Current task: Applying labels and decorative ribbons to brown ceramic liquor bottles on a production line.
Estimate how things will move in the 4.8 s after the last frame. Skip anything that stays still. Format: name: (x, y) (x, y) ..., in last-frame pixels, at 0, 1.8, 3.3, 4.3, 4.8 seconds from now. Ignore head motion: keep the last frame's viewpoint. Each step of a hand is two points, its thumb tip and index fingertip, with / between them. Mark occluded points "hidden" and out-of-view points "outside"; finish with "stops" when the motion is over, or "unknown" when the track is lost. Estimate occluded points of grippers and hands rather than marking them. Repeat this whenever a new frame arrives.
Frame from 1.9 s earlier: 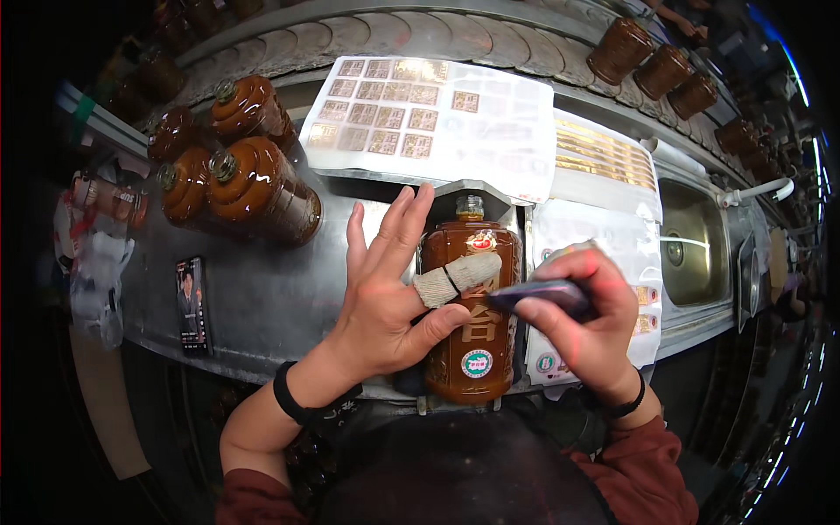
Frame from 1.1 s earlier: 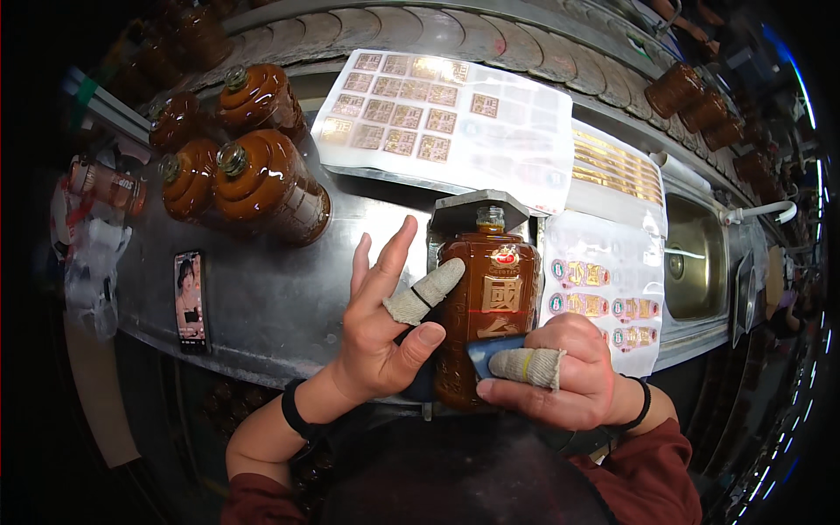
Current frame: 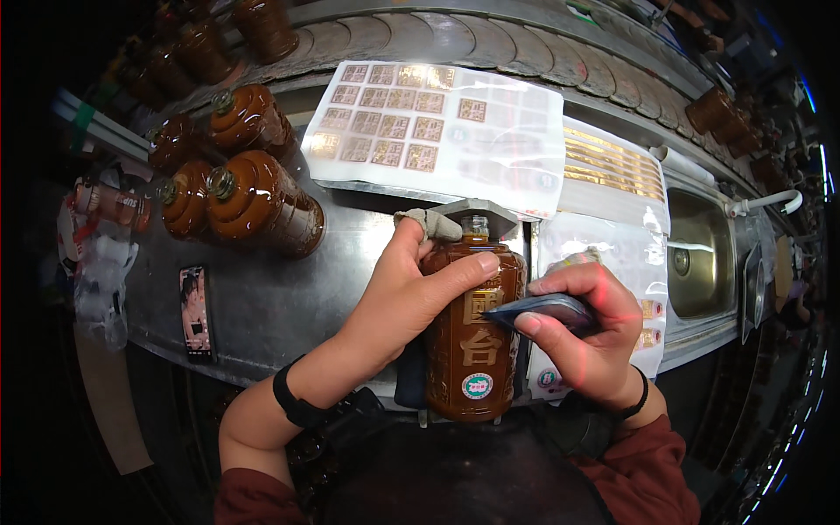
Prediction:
blue plastic scraper: (542, 312) (566, 258) (549, 265) (550, 265) (538, 290)
left hand: (487, 250)/(469, 232) (491, 296)/(486, 257) (454, 337)/(464, 292) (477, 311)/(481, 280) (436, 298)/(452, 254)
right hand: (522, 319)/(540, 289) (562, 229)/(571, 213) (543, 241)/(554, 225) (546, 242)/(557, 225) (530, 277)/(546, 252)

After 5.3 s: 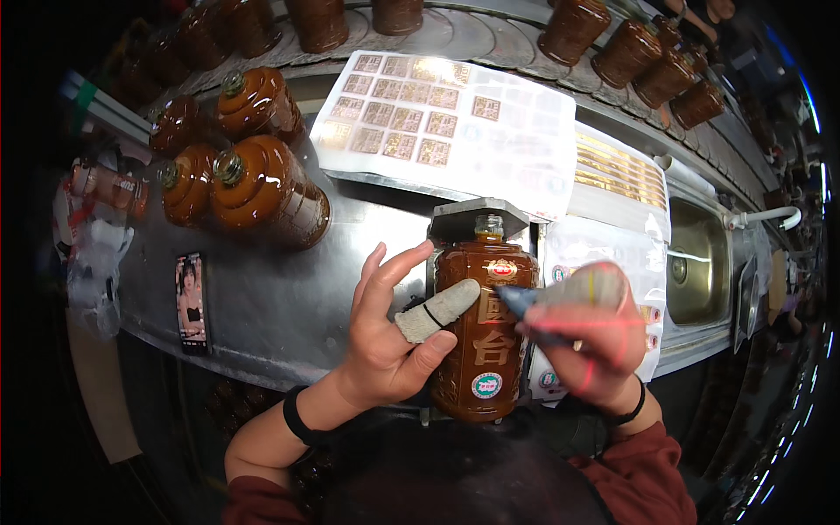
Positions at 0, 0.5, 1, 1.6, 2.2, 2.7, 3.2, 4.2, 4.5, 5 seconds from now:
blue plastic scraper: (528, 308) (506, 342) (525, 329) (509, 358) (510, 353) (557, 346) (559, 341) (513, 340) (503, 393) (509, 418)
left hand: (454, 341)/(451, 290) (432, 341)/(440, 290) (443, 344)/(450, 292) (452, 351)/(453, 289) (440, 366)/(444, 304) (474, 386)/(473, 315) (487, 390)/(499, 361) (435, 415)/(441, 363) (412, 394)/(416, 335) (488, 376)/(501, 316)
right hand: (529, 330)/(531, 312) (513, 378)/(492, 359) (535, 349)/(522, 331) (507, 399)/(498, 389) (515, 388)/(501, 374) (551, 342)/(575, 323) (561, 330)/(581, 314) (515, 375)/(513, 364) (510, 421)/(500, 415) (506, 423)/(509, 412)

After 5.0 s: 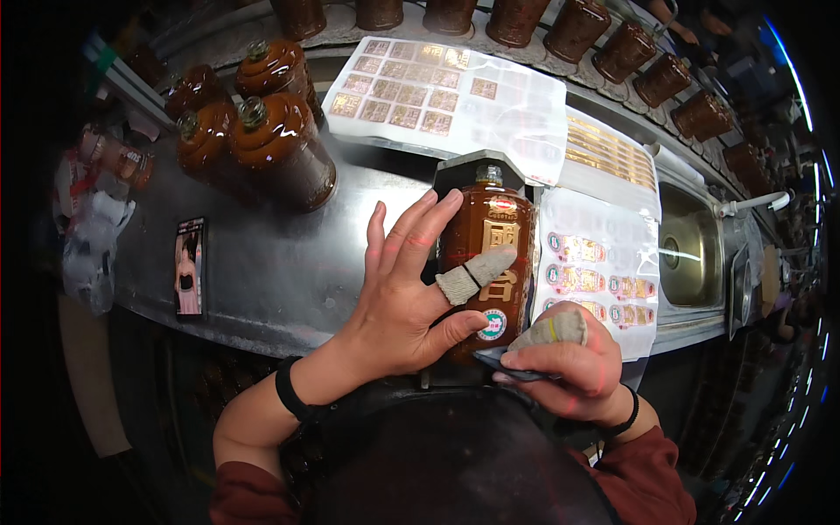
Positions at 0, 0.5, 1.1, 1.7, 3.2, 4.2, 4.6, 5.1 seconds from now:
blue plastic scraper: (509, 364) (534, 292) (544, 206) (512, 309) (593, 199) (573, 220) (622, 248) (648, 387)
gold decorative ribbon strip: hidden hidden hidden hidden (585, 169) (616, 188) (590, 182) (583, 306)
left hand: (485, 321)/(496, 262) (485, 267)/(454, 256) (436, 219)/(446, 196) (450, 260)/(450, 240) (371, 258)/(376, 226) (357, 264)/(362, 241) (359, 247)/(364, 215) (570, 322)/(611, 233)
right hand: (506, 373)/(509, 353) (504, 299)/(520, 272) (529, 190)/(542, 175) (520, 342)/(516, 333) (590, 170)/(591, 167) (572, 190)/(554, 160) (610, 203)/(593, 185) (617, 343)/(602, 313)

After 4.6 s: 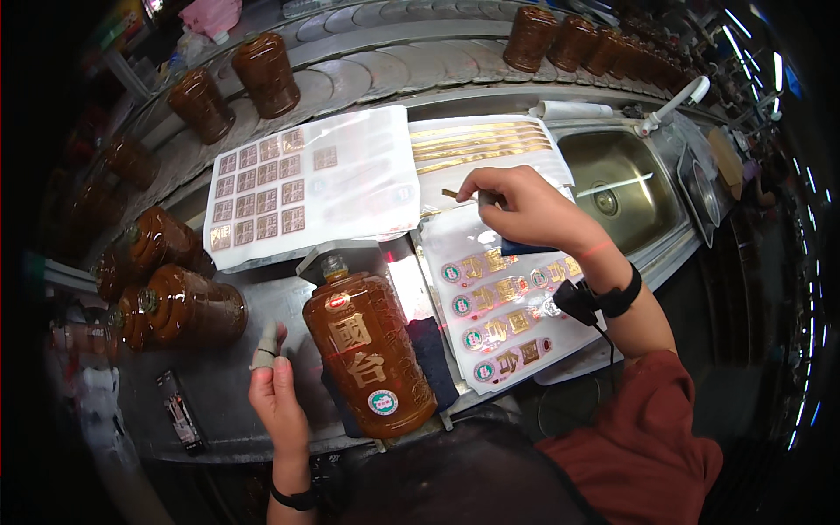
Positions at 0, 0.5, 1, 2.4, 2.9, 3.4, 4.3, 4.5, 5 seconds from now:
blue plastic scraper: (525, 247) (564, 420) (503, 444) hidden hidden hidden hidden hidden hidden
gold decorative ribbon strip: (462, 197) (447, 370) (409, 433) (408, 416) stops
left hand: (278, 359)/(274, 328) (441, 389)/(434, 297) (372, 448)/(354, 401) (388, 419)/(327, 352) (388, 420)/(327, 352) (388, 420)/(329, 353) (394, 423)/(328, 353) stops
right hand: (492, 208)/(468, 197) (511, 386)/(478, 365) (454, 428)/(455, 416) (419, 407)/(441, 367) stops

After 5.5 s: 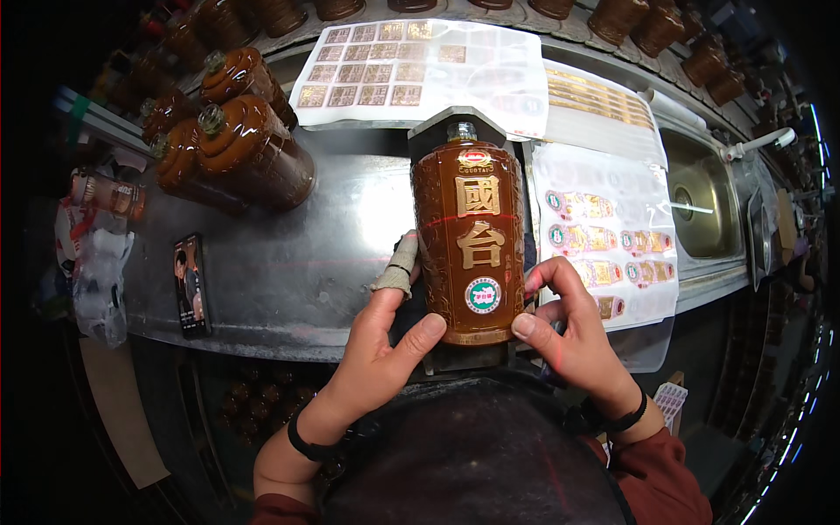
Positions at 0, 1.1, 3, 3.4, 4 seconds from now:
left hand: (452, 325)/(408, 240) (468, 340)/(417, 242) (476, 338)/(416, 239) (474, 338)/(413, 241) (464, 335)/(413, 242)

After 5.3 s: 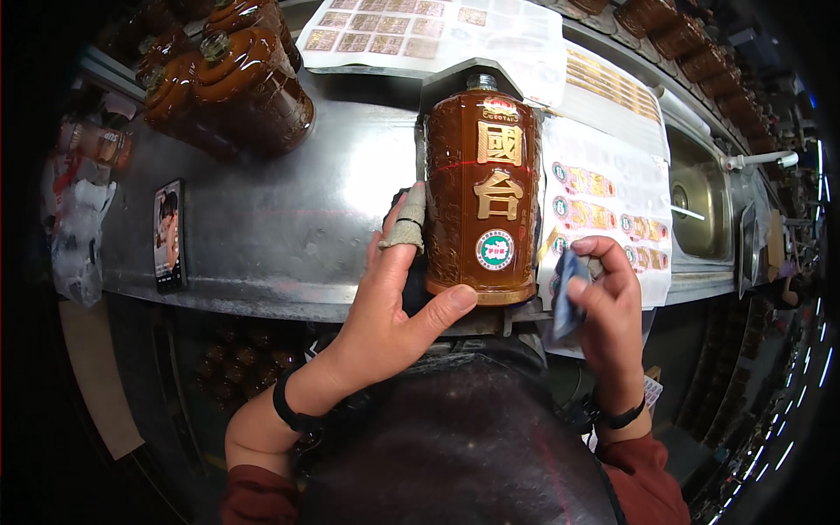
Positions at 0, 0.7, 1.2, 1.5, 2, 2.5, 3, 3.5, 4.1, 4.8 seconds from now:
blue plastic scraper: (568, 294) (560, 324) (513, 328) (556, 324) (516, 347) hidden hidden hidden hidden hidden
gold decorative ribbon strip: (491, 297) (494, 293) (481, 289) (485, 289) (485, 289) (468, 289) (487, 293) (476, 295) stops
left hand: (471, 298)/(424, 196) (476, 297)/(435, 199) (474, 296)/(430, 201) (468, 319)/(435, 211) (463, 295)/(452, 225) (447, 300)/(417, 213) (415, 319)/(399, 259) (437, 353)/(436, 288) (430, 271)/(404, 211) (435, 309)/(430, 289)
right hand: (581, 271)/(579, 252) (552, 301)/(566, 288) (502, 311)/(512, 294) (556, 305)/(565, 281) (534, 343)/(517, 325) (512, 333)/(483, 326) (483, 343)/(460, 329) (545, 347)/(522, 332) (550, 335)/(530, 326) (550, 340)/(529, 326)

